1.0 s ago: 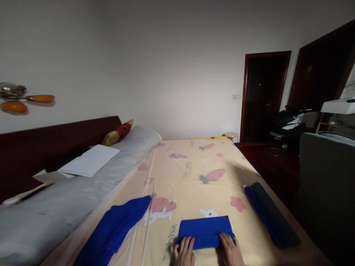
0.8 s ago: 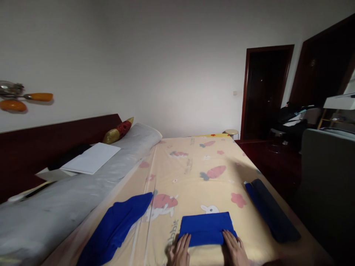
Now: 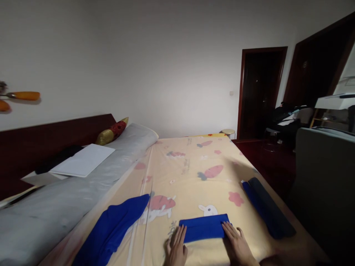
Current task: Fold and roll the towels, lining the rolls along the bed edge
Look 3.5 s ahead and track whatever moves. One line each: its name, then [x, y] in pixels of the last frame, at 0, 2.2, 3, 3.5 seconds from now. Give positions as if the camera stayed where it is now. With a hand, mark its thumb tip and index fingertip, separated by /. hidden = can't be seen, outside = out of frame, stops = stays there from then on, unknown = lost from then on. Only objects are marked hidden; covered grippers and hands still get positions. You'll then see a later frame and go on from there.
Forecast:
blue towel: [204, 228] [211, 225] [246, 218] [264, 164]
left hand: [181, 249]/[186, 228] [214, 252]/[212, 236] [220, 264]/[215, 239] [216, 251]/[216, 241]
right hand: [229, 240]/[222, 225] [209, 225]/[207, 202] [247, 202]/[247, 191] [270, 160]/[276, 152]

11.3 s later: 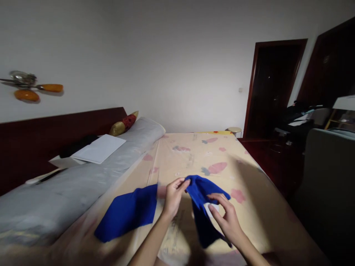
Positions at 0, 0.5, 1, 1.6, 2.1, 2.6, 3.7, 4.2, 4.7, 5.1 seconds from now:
blue towel: [205, 205] [209, 226] [215, 217] [210, 243] [215, 221] [209, 234] [208, 205] [208, 210] [209, 216] [209, 214]
left hand: [189, 181]/[189, 182] [211, 202]/[208, 199] [191, 193]/[190, 196] [160, 227]/[164, 225] [152, 201]/[154, 202] [141, 209]/[140, 211] [156, 226]/[159, 225] unknown
right hand: [210, 207]/[206, 199] [212, 209]/[211, 211] [234, 193]/[235, 201] [282, 242]/[272, 225] unknown

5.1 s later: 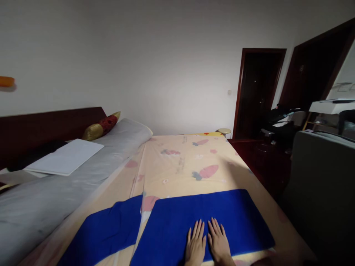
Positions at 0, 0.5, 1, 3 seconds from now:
left hand: [204, 236]/[205, 222] [157, 246]/[153, 234] [199, 224]/[202, 211] unknown
right hand: [207, 233]/[207, 221] [255, 233]/[256, 222] [207, 224]/[206, 213] [261, 218]/[259, 211]

